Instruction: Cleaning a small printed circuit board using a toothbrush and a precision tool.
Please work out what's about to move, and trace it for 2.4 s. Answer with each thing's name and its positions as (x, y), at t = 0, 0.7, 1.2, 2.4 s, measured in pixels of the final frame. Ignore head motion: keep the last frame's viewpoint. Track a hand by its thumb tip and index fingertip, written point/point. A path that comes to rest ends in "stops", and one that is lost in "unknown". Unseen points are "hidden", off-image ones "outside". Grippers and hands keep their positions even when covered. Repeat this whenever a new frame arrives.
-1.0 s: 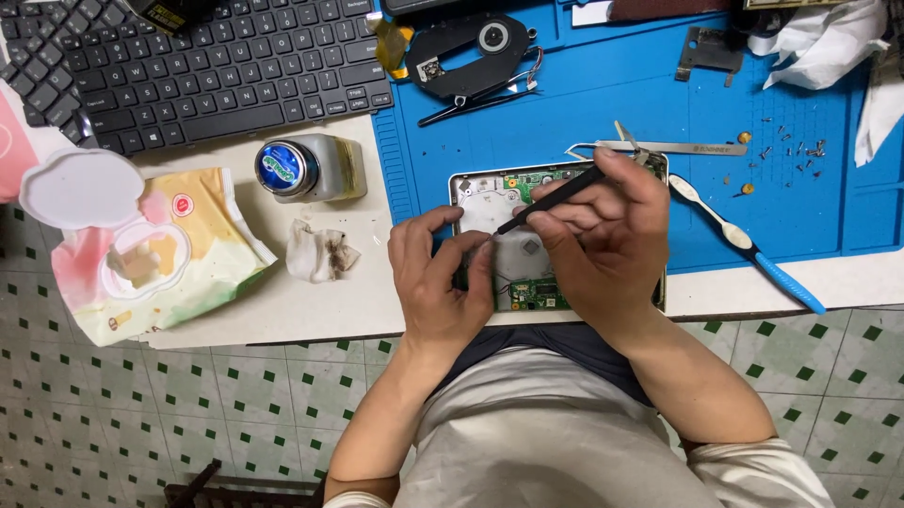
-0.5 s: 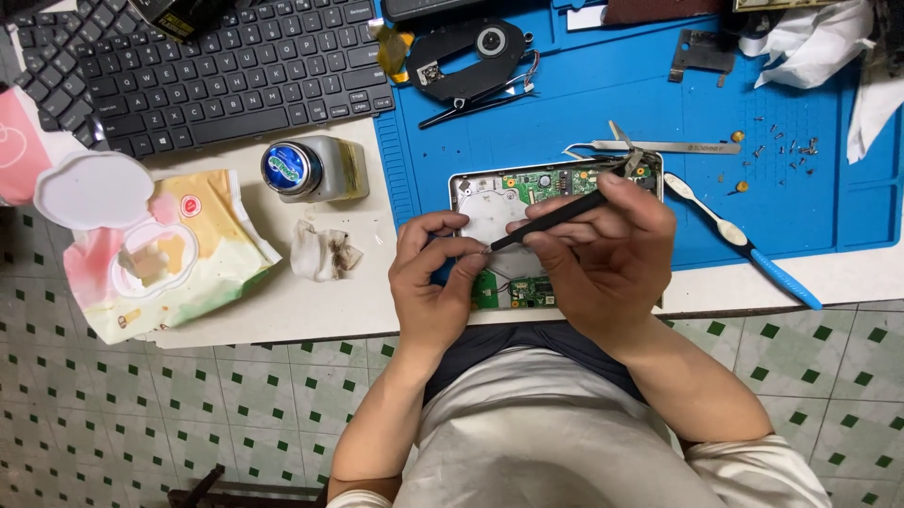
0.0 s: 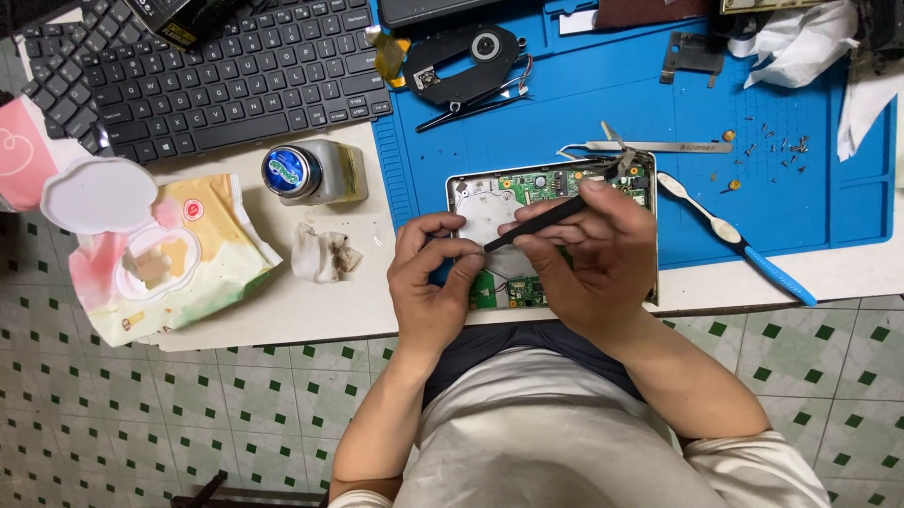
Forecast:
black precision tweezers: (541, 220) (546, 227) (531, 250) (554, 238)
left hand: (478, 250)/(480, 249) (477, 253)/(479, 250) (478, 252)/(480, 257) (515, 358)/(510, 325)
right hand: (528, 245)/(587, 196) (529, 250)/(588, 205) (506, 259)/(544, 227) (535, 255)/(606, 206)

